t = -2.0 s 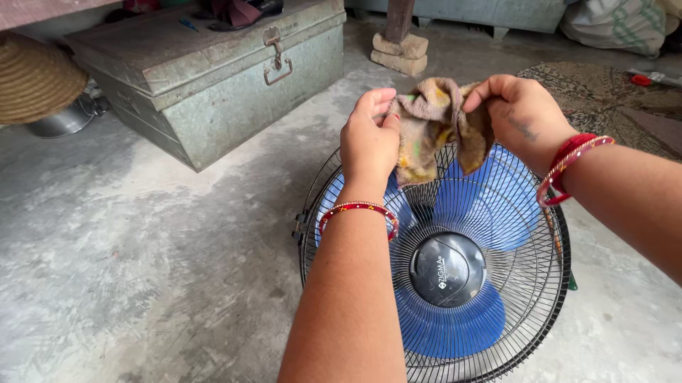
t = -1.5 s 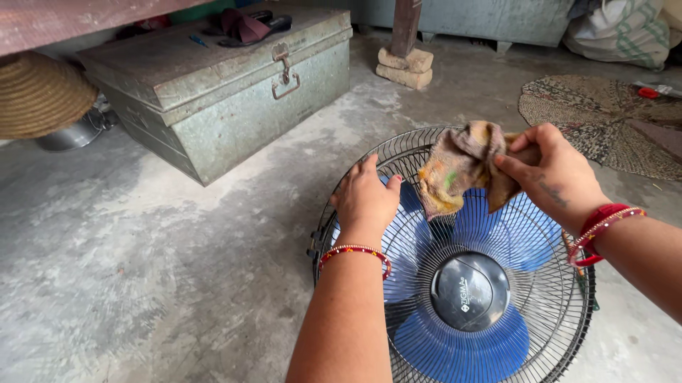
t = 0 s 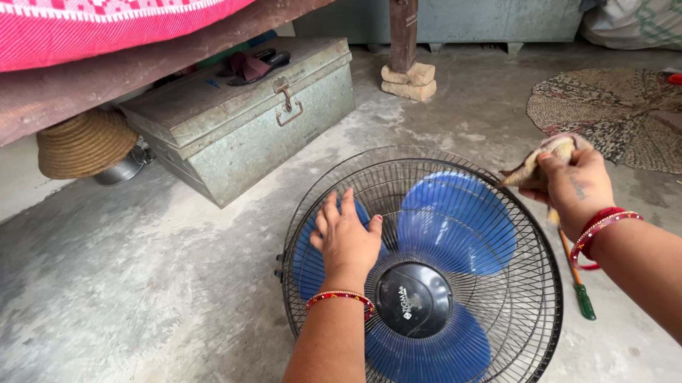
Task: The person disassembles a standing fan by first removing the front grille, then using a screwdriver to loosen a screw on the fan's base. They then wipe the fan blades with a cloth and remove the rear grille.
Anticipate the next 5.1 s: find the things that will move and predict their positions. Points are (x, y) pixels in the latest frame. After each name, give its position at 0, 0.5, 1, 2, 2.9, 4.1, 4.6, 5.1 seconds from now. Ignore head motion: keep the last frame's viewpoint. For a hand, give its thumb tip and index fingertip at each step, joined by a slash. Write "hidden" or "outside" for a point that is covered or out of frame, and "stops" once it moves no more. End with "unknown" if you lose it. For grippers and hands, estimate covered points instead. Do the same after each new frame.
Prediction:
stained brown cloth: (546, 160) (542, 180) (564, 191) (535, 260) stops
black grille retaining ring: (422, 287) (422, 287) (422, 287) (429, 282) (434, 274) (440, 279) (441, 274) (455, 255)
left hand: (378, 219)/(346, 192) (465, 191)/(449, 159) (563, 202)/(561, 181) (462, 204)/(466, 176) (333, 224)/(304, 223) (301, 252)/(289, 242) (285, 247)/(265, 224) (279, 206)/(264, 195)
right hand: (546, 153)/(554, 155) (545, 173)/(548, 175) (562, 195)/(567, 197) (493, 201)/(496, 188) (502, 202)/(541, 191) (545, 221)/(565, 218) (565, 211)/(568, 196) (596, 195)/(606, 180)

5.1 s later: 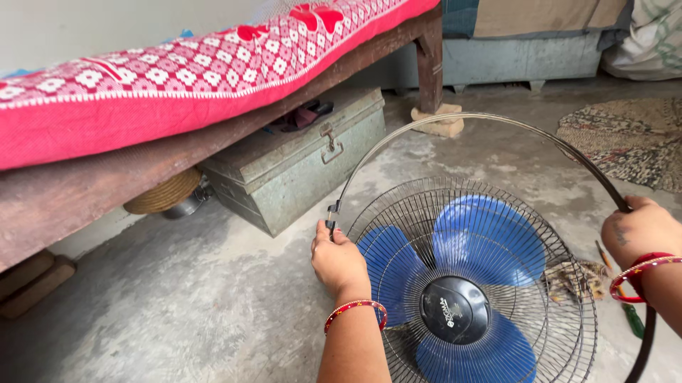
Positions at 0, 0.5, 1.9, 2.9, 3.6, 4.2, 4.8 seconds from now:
black grille retaining ring: (492, 271) (553, 256) (680, 256) (668, 289) (639, 263) (644, 258) (644, 258)
left hand: (335, 233)/(321, 225) (367, 215)/(353, 200) (530, 192)/(515, 178) (560, 269)/(535, 267) (598, 266)/(557, 254) (591, 197)/(553, 177) (473, 178)/(451, 161)
right hand: (620, 218)/(629, 204) outside outside outside outside (655, 231)/(657, 230) (572, 204)/(575, 199)

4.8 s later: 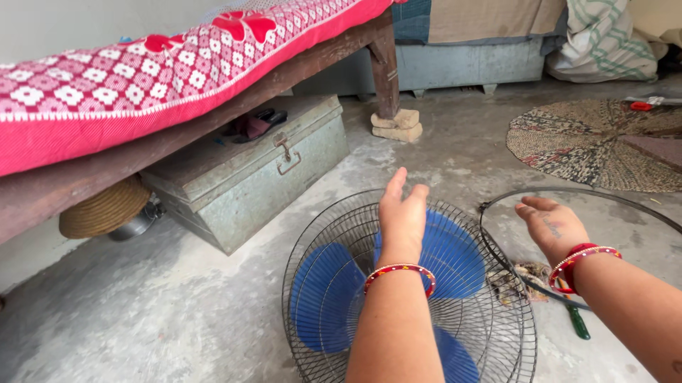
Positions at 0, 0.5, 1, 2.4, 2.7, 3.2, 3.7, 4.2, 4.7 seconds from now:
front wire grille with black logo cap: (400, 324) (400, 324) (414, 325) (424, 304) (452, 276) (582, 223) (674, 191) (661, 214) (673, 224)
left hand: (425, 184)/(404, 167) (359, 239)/(345, 223) (330, 282)/(306, 281) (304, 251)/(283, 268) (316, 219)/(294, 237) (394, 153)/(365, 175) (476, 122)/(440, 128) (522, 146)/(486, 134) (507, 182)/(493, 189)
right hand: (521, 206)/(525, 200) (472, 234)/(484, 220) (495, 235)/(527, 227) (526, 187)/(563, 199) (566, 143)/(612, 158) outside outside outside outside

